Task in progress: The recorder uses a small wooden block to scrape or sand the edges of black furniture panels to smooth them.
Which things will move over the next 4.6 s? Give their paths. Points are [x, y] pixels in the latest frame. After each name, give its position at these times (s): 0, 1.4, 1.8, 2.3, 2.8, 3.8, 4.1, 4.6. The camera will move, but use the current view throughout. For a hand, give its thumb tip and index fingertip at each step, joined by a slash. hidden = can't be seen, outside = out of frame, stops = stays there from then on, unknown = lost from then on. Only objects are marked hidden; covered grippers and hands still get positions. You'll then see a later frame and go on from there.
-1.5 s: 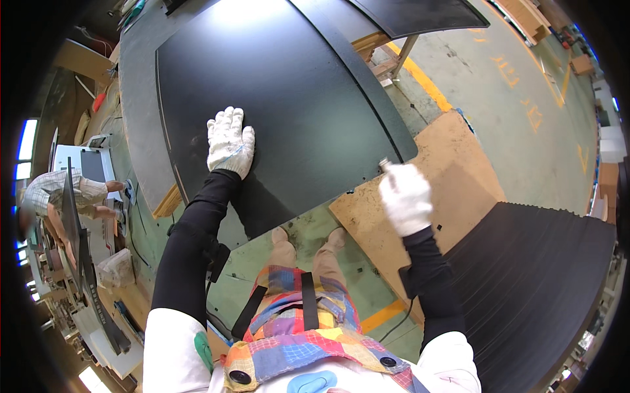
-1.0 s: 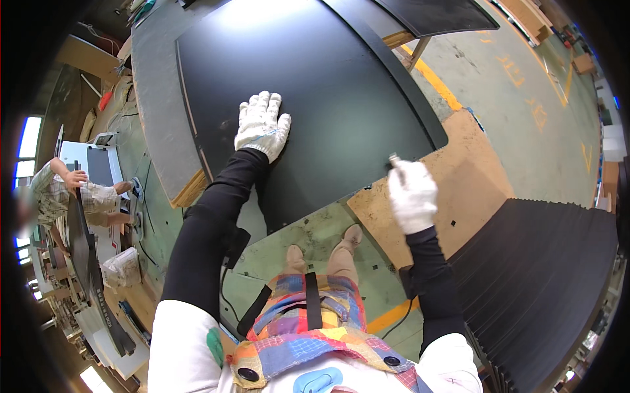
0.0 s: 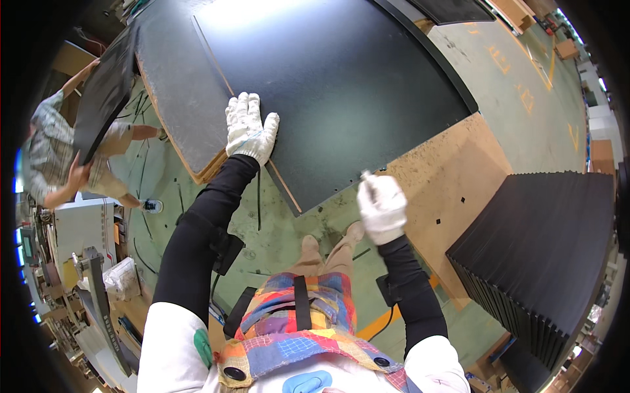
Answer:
small wooden sanding block: [368, 182] [404, 146] [396, 146] [339, 193] [331, 198] [321, 161] [274, 188] [317, 176]
left hand: [272, 116]/[252, 94] [288, 99]/[271, 79] [289, 99]/[273, 79] [292, 98]/[274, 78] [292, 97]/[276, 78] [272, 70]/[258, 53] stops
right hand: [367, 183]/[370, 177] [398, 155]/[400, 150] [390, 158]/[389, 152] [337, 197]/[333, 189] [330, 201]/[326, 192] [312, 166]/[310, 158] [276, 191]/[270, 182] [315, 169]/[321, 166]

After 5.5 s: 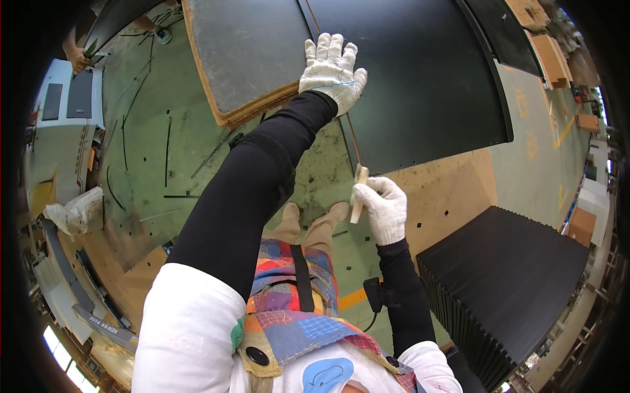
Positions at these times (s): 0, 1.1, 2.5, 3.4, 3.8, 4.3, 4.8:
small wooden sanding block: [359, 194] [382, 169] [469, 153] [466, 141] [436, 147] [441, 150] [470, 143]
right hand: [359, 187]/[362, 184] [381, 175]/[383, 170] [468, 152]/[474, 153] [467, 147]/[466, 145] [439, 156]/[438, 153] [443, 157]/[443, 155] [469, 150]/[470, 147]

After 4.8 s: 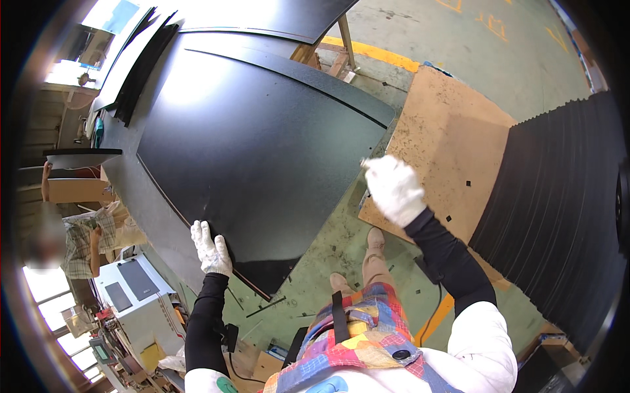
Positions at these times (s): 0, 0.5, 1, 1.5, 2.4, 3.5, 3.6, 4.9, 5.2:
small wooden sanding block: [366, 164] [363, 154] [373, 146] [352, 177] [340, 196] [359, 291] [357, 293] [305, 271] [395, 197]
black panel with raised edge strip: [256, 147] [256, 147] [256, 147] [256, 147] [256, 147] [256, 147] [256, 147] [238, 162] [257, 176]
right hand: [370, 172]/[371, 167] [371, 161]/[370, 156] [377, 150]/[384, 149] [360, 180]/[358, 176] [340, 200]/[351, 200] [358, 293]/[362, 288] [356, 296]/[360, 290] [296, 266]/[296, 265] [390, 199]/[390, 192]

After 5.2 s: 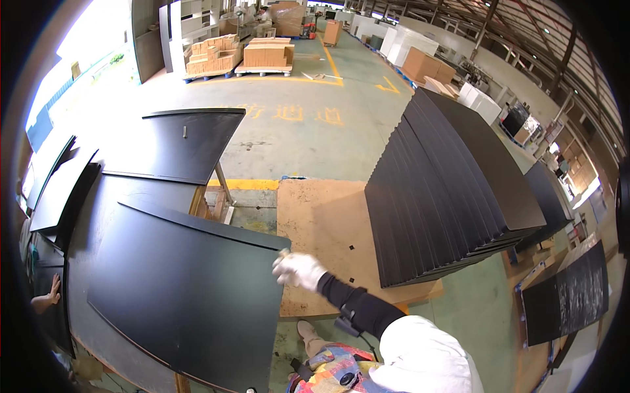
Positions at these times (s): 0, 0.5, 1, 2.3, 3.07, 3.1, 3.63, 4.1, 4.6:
small wooden sanding block: [283, 263] [298, 307] [313, 277] [334, 298] [477, 229] [483, 229] [510, 291] [503, 277] [510, 268]
black panel with raised edge strip: [187, 290] [188, 277] [190, 283] [214, 260] [356, 140] [363, 139] [436, 128] [459, 146] [470, 159]
left hand: [249, 390]/[253, 388] [235, 364]/[234, 363] [293, 349]/[298, 358] [109, 304]/[114, 317] [174, 151]/[173, 162] [182, 142]/[181, 154] [328, 86]/[317, 96] [380, 92]/[374, 95] [398, 98]/[390, 99]
right hand: [281, 265]/[279, 263] [292, 303]/[287, 305] [307, 271]/[305, 272] [327, 297]/[329, 293] [484, 221]/[477, 220] [491, 221]/[484, 220] [519, 283]/[515, 283] [511, 270]/[505, 273] [517, 262]/[511, 265]

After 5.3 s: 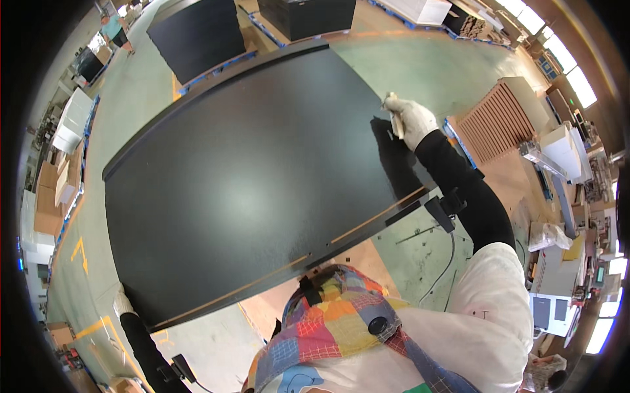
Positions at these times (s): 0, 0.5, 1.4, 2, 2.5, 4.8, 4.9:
small wooden sanding block: [395, 117] hidden hidden hidden hidden [283, 299] [264, 306]
black panel with raised edge strip: [251, 182] [240, 185] [240, 169] [241, 172] [233, 175] [229, 197] [249, 184]
left hand: [115, 286]/[119, 291] [118, 281]/[121, 286] [144, 313]/[138, 307] [144, 317]/[138, 311] [138, 318]/[137, 316] [137, 327]/[136, 318] [135, 320]/[133, 316]
right hand: [387, 117]/[380, 110] [417, 130]/[418, 137] [418, 152]/[417, 156] [419, 151]/[418, 154] [416, 160]/[414, 153] [300, 293]/[292, 284] [272, 312]/[272, 308]

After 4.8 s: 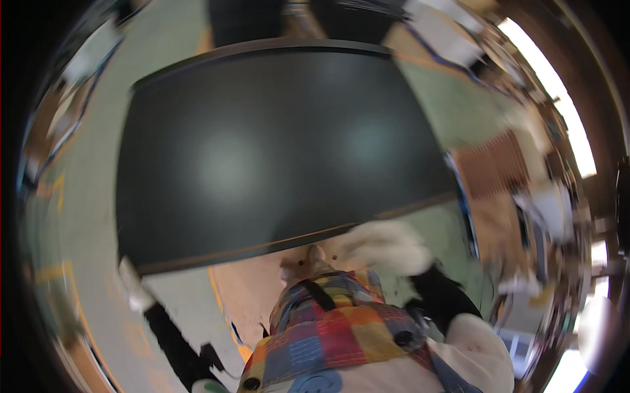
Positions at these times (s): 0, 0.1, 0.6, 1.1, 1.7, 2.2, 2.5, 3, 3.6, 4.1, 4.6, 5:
small wooden sanding block: [346, 251] [316, 256] [483, 233] [471, 297] [391, 352] [366, 376] [337, 385] outside outside outside outside outside
black panel with raised edge strip: [276, 152] [300, 148] [302, 144] [302, 144] hidden hidden hidden hidden hidden hidden hidden hidden
left hand: [128, 254]/[128, 245] [129, 245]/[126, 241] [156, 224]/[141, 219] [438, 188]/[438, 185] [449, 290]/[448, 291] [428, 347]/[425, 347] [417, 367]/[414, 367] outside outside outside outside outside
right hand: [369, 246]/[359, 237] [327, 263]/[320, 261] [490, 229]/[484, 222] [472, 297]/[472, 294] [397, 353]/[396, 349] [369, 379]/[368, 375] [341, 390]/[342, 386] outside outside outside outside outside

